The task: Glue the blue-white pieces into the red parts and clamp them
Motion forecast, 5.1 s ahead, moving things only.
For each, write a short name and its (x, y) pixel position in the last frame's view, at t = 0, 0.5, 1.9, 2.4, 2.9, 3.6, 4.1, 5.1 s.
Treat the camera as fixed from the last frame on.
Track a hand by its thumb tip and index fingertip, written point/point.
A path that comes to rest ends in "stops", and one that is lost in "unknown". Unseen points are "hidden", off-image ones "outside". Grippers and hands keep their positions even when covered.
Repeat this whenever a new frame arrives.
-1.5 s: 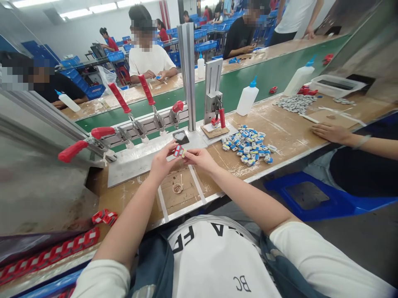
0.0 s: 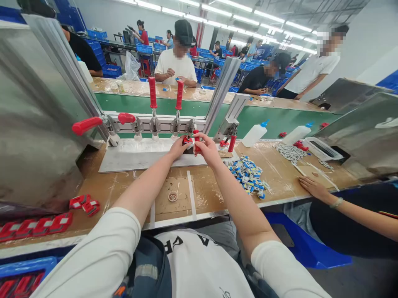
red plastic part: (91, 207) (91, 207) (91, 207) (91, 207) (91, 207) (105, 205) (172, 168) (175, 174)
thin glue stick: hidden hidden hidden hidden hidden hidden (175, 186) (184, 169)
left hand: (190, 144)/(189, 137) (190, 144)/(189, 137) (191, 144)/(190, 138) (190, 144)/(189, 138) (186, 154)/(185, 145) (107, 213)/(100, 205) (176, 175)/(173, 166) (177, 181)/(176, 171)
right hand: (196, 140)/(193, 136) (192, 146)/(190, 146) (196, 140)/(192, 140) (196, 144)/(191, 142) (189, 149)/(188, 148) (175, 194)/(186, 197) (174, 186)/(188, 189) (186, 164)/(190, 174)

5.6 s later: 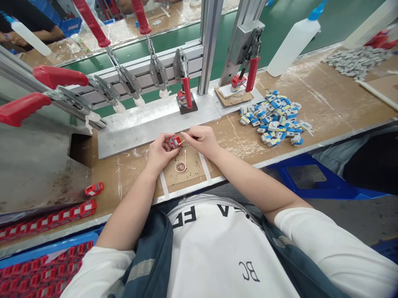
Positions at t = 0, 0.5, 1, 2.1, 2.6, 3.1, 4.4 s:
red plastic part: (175, 142) (169, 140) (167, 135) (167, 141) (189, 122) hidden (229, 72)
red plastic part: (238, 81) (238, 81) (238, 81) (238, 81) (238, 81) (238, 81) (250, 73)
blue-white piece: hidden hidden (243, 114) (173, 136) (193, 123) hidden hidden
thin glue stick: (183, 141) (179, 156) hidden hidden hidden hidden hidden
red toggle clamp handle: (252, 74) (252, 74) (252, 74) (252, 74) (252, 74) (254, 74) outside
left hand: (179, 149)/(176, 138) (178, 144)/(171, 134) (176, 141)/(168, 129) (174, 145)/(171, 134) (194, 137)/(194, 114) (226, 116)/(236, 96) (239, 79)/(232, 68)
right hand: (180, 133)/(191, 143) (176, 154)/(193, 158) (245, 115)/(245, 120) (172, 140)/(175, 134) (191, 130)/(196, 127) (285, 42)/(261, 75) (258, 66)/(255, 63)

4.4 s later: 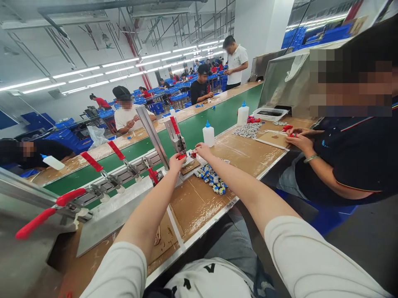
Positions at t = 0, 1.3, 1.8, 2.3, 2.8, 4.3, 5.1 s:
red plastic part: (193, 154) hidden (194, 151) (197, 134) hidden hidden hidden
red plastic part: outside outside outside outside outside (120, 232) (148, 217)
red toggle clamp handle: (153, 175) (153, 175) (153, 175) (153, 175) (150, 177) (146, 168) (146, 168)
red toggle clamp handle: (175, 126) (192, 154) (188, 158) stops
left hand: (188, 158)/(183, 154) (192, 159)/(189, 156) (189, 170)/(185, 167) (155, 195)/(154, 186) (153, 181)/(158, 179) (124, 235)/(122, 224) (156, 220)/(150, 208)
right hand: (196, 150)/(194, 149) (193, 159)/(193, 152) (192, 152)/(195, 156) (198, 138)/(191, 139) (197, 139)/(195, 143) (153, 237)/(162, 235) (154, 205)/(163, 209)

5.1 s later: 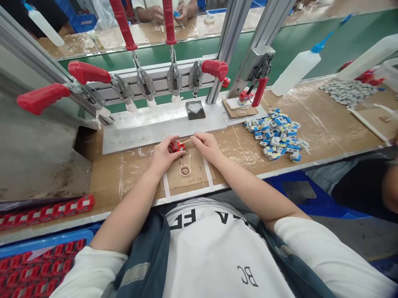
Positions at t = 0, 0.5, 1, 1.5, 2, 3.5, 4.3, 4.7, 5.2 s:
red plastic part: (177, 147) (176, 145) (178, 146) (170, 141) (172, 133) (188, 139) (191, 105) stops
blue-white piece: hidden hidden hidden hidden (244, 123) (195, 137) hidden hidden hidden
red toggle clamp handle: (215, 69) (215, 69) (215, 69) (215, 69) (215, 69) (215, 69) (212, 83) (212, 86) (200, 97)
left hand: (186, 153)/(179, 138) (184, 151)/(178, 137) (185, 151)/(181, 139) (180, 145)/(172, 135) (182, 139)/(174, 128) (192, 149)/(185, 130) (194, 108)/(189, 103) (195, 104)/(191, 98) (194, 106)/(191, 99)
right hand: (191, 137)/(199, 146) (193, 138)/(202, 145) (193, 136)/(203, 144) (201, 145)/(207, 150) (243, 126)/(244, 121) (192, 144)/(185, 135) (220, 71)/(202, 71) (212, 71)/(198, 78) (195, 112)/(191, 108)

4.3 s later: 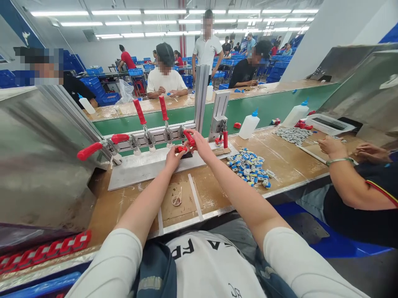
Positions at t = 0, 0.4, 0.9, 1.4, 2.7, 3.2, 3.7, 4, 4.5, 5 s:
red plastic part: (84, 238) (84, 238) (84, 238) hidden (98, 237) (169, 179) (171, 180) (173, 181) stops
thin glue stick: hidden hidden hidden hidden hidden (174, 195) (181, 174) (180, 175) (182, 177) (182, 182)
red toggle clamp handle: (190, 138) (189, 140) (186, 144) stops
red toggle clamp handle: (225, 140) (225, 140) (225, 140) (231, 137) (227, 101) stops
left hand: (184, 151)/(181, 147) (185, 148)/(182, 144) (185, 149)/(182, 144) (167, 175)/(166, 168) (107, 237)/(99, 237) (176, 182)/(172, 175) (178, 185)/(176, 177) stops
right hand: (193, 132)/(185, 131) (188, 133)/(182, 135) (183, 154)/(181, 151) (237, 124)/(230, 136) (199, 169)/(203, 174) (175, 196)/(183, 198) (183, 171)/(191, 177) (182, 170)/(188, 177) (183, 172)/(190, 178) (181, 177)/(189, 183)

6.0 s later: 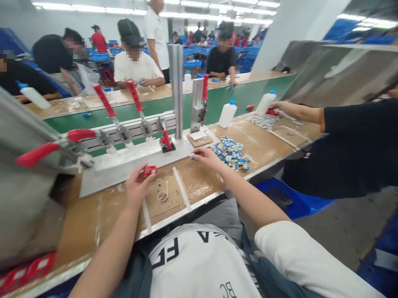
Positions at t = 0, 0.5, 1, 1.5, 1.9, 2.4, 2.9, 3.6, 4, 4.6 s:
red plastic part: (149, 171) (151, 174) (154, 179) (162, 192) (167, 175) (198, 145) (198, 129) (199, 129) stops
blue-white piece: (193, 156) (172, 169) (173, 170) (163, 186) (170, 168) hidden hidden hidden hidden hidden
red toggle clamp handle: (205, 88) (205, 88) (205, 88) (205, 88) (205, 88) (205, 88) (207, 82) (215, 122) (210, 126) (209, 129)
left hand: (156, 174)/(148, 164) (156, 179)/(150, 168) (153, 181)/(154, 171) (161, 180)/(167, 186) (165, 172)/(168, 170) (200, 154)/(197, 141) (203, 133)/(200, 129) (205, 132)/(200, 130) (189, 140)/(187, 141) (169, 125)/(164, 127)
right hand: (192, 156)/(192, 155) (171, 163)/(167, 164) (174, 171)/(171, 166) (176, 190)/(165, 191) (172, 185)/(168, 163) (195, 145)/(196, 137) (202, 90)/(206, 84) (212, 130)/(212, 122) (208, 135)/(210, 132) (178, 149)/(171, 149)

